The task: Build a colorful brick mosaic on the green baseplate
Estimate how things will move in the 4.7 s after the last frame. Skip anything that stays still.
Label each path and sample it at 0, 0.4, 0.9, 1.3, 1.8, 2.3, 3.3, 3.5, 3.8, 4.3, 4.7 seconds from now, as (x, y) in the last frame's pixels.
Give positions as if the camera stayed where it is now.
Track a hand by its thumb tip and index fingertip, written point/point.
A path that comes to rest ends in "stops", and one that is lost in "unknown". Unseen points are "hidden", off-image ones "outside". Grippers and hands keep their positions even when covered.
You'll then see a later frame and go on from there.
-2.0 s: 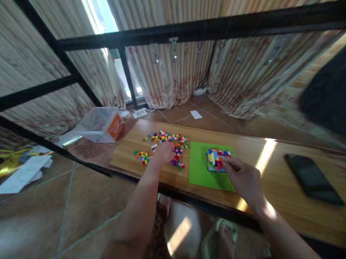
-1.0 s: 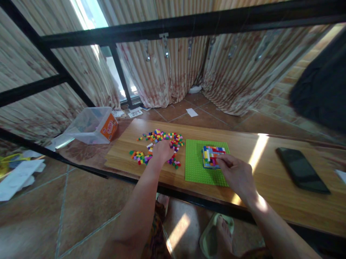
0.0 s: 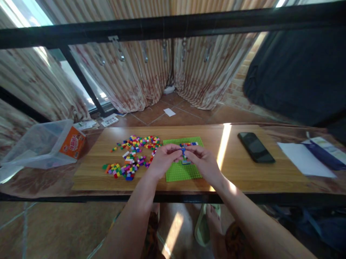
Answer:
small blue brick: (183, 150) (189, 151) (201, 149) hidden hidden hidden hidden hidden hidden hidden hidden
left hand: (185, 153)/(183, 151) (190, 153)/(190, 153) (184, 150)/(181, 150) (183, 151)/(182, 152) (183, 152)/(183, 153) (185, 154)/(185, 155) (191, 156)/(189, 157) (186, 152)/(185, 154) (182, 151)/(183, 152) (184, 152)/(185, 154) (184, 154)/(185, 156)
right hand: (185, 152)/(184, 151) (190, 152)/(187, 154) (201, 150)/(199, 150) (199, 155)/(198, 154) (196, 156)/(192, 155) (195, 155)/(192, 155) (189, 157)/(188, 155) (198, 153)/(193, 150) (199, 154)/(195, 153) (192, 156)/(190, 156) (192, 155)/(192, 157)

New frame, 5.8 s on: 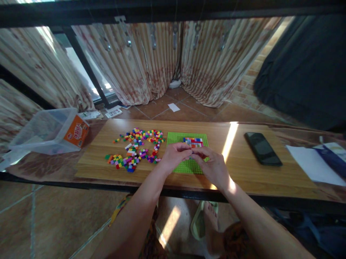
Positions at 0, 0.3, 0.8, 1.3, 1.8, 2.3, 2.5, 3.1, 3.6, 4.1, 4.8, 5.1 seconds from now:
small red brick: hidden hidden hidden hidden hidden hidden hidden hidden (196, 147) (193, 143) (187, 143) (187, 143)
left hand: (195, 151)/(193, 152) (184, 146)/(185, 147) (185, 152)/(185, 150) (185, 153)/(185, 151) (188, 155)/(186, 151) (160, 145)/(160, 142) (158, 148)/(156, 147) (174, 145)/(173, 145) (196, 150)/(195, 149) (194, 145)/(192, 144) (188, 145)/(187, 144) (187, 146)/(187, 145)
right hand: (192, 154)/(189, 152) (203, 150)/(198, 149) (196, 152)/(194, 151) (195, 152)/(195, 152) (204, 145)/(203, 145) (206, 145)/(205, 145) (205, 145)/(205, 145) (202, 144)/(199, 142) (197, 147)/(194, 145) (209, 144)/(207, 144) (205, 151)/(202, 151) (205, 151)/(201, 152)

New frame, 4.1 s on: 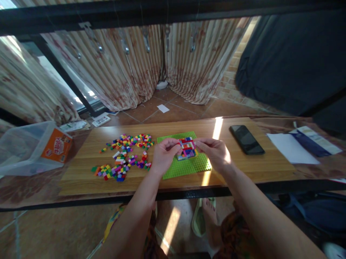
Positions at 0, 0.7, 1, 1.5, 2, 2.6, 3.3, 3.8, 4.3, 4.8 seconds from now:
left hand: (181, 146)/(179, 145) (175, 147)/(175, 146) (175, 147)/(175, 146) (176, 148)/(175, 146) (176, 148)/(175, 147) (177, 149)/(176, 148) (179, 150)/(178, 148) (186, 151)/(186, 149) (179, 148)/(181, 146) (178, 150)/(180, 147)
right hand: (195, 143)/(194, 143) (194, 150)/(191, 150) (193, 150)/(190, 152) (195, 148)/(192, 147) (193, 148)/(193, 147) (193, 146)/(192, 147) (189, 148)/(193, 146) (184, 149)/(183, 148) (194, 144)/(190, 145) (193, 149)/(190, 150)

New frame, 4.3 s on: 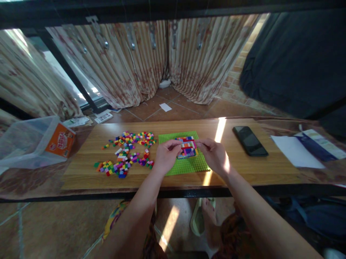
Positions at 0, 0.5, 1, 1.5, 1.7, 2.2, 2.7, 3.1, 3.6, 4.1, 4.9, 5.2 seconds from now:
right hand: (197, 144)/(193, 144) (196, 148)/(192, 149) (196, 149)/(192, 150) (192, 149)/(192, 151) (190, 150)/(191, 150) (190, 150)/(192, 149) (194, 145)/(193, 144) (189, 149)/(184, 147) (198, 149)/(196, 150) (194, 151)/(191, 150) (193, 148)/(193, 148) (193, 148)/(192, 147)

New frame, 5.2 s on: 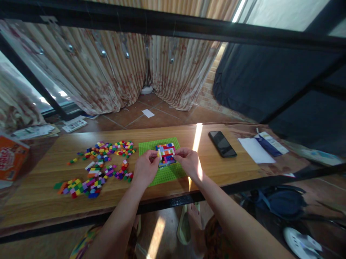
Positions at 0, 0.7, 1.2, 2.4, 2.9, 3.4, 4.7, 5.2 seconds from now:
small red brick: hidden hidden hidden hidden (167, 154) (177, 155) stops
left hand: (159, 158)/(160, 156) (153, 158)/(154, 155) (108, 158)/(114, 151) (161, 160)/(165, 158) (166, 157)/(167, 156) (159, 158)/(158, 153) (159, 157)/(160, 154) (164, 157)/(165, 156)
right hand: (173, 156)/(173, 155) (176, 153)/(177, 153) (177, 153)/(178, 152) (162, 158)/(158, 154) (167, 154)/(166, 153) (179, 155)/(175, 155) (174, 154)/(176, 156) (173, 153)/(175, 155)

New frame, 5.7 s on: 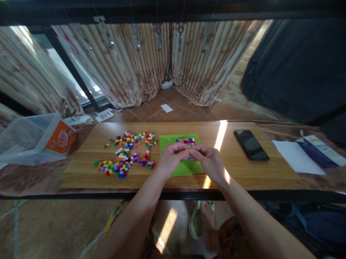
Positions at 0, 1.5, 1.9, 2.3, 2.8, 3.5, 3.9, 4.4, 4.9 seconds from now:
small yellow brick: hidden (183, 151) (184, 150) (190, 150) (177, 147) stops
left hand: (193, 151)/(190, 150) (186, 151)/(185, 149) (188, 151)/(186, 149) (194, 153)/(193, 150) (176, 148)/(177, 144) (177, 155)/(178, 148) (177, 155)/(177, 149) (148, 156)/(148, 154) (146, 150)/(148, 149)
right hand: (189, 150)/(187, 153) (191, 151)/(197, 153) (195, 146)/(200, 151) (189, 152)/(189, 155) (198, 154)/(202, 158) (191, 156)/(199, 157) (190, 155)/(197, 157) (196, 148)/(198, 152) (197, 149)/(199, 151)

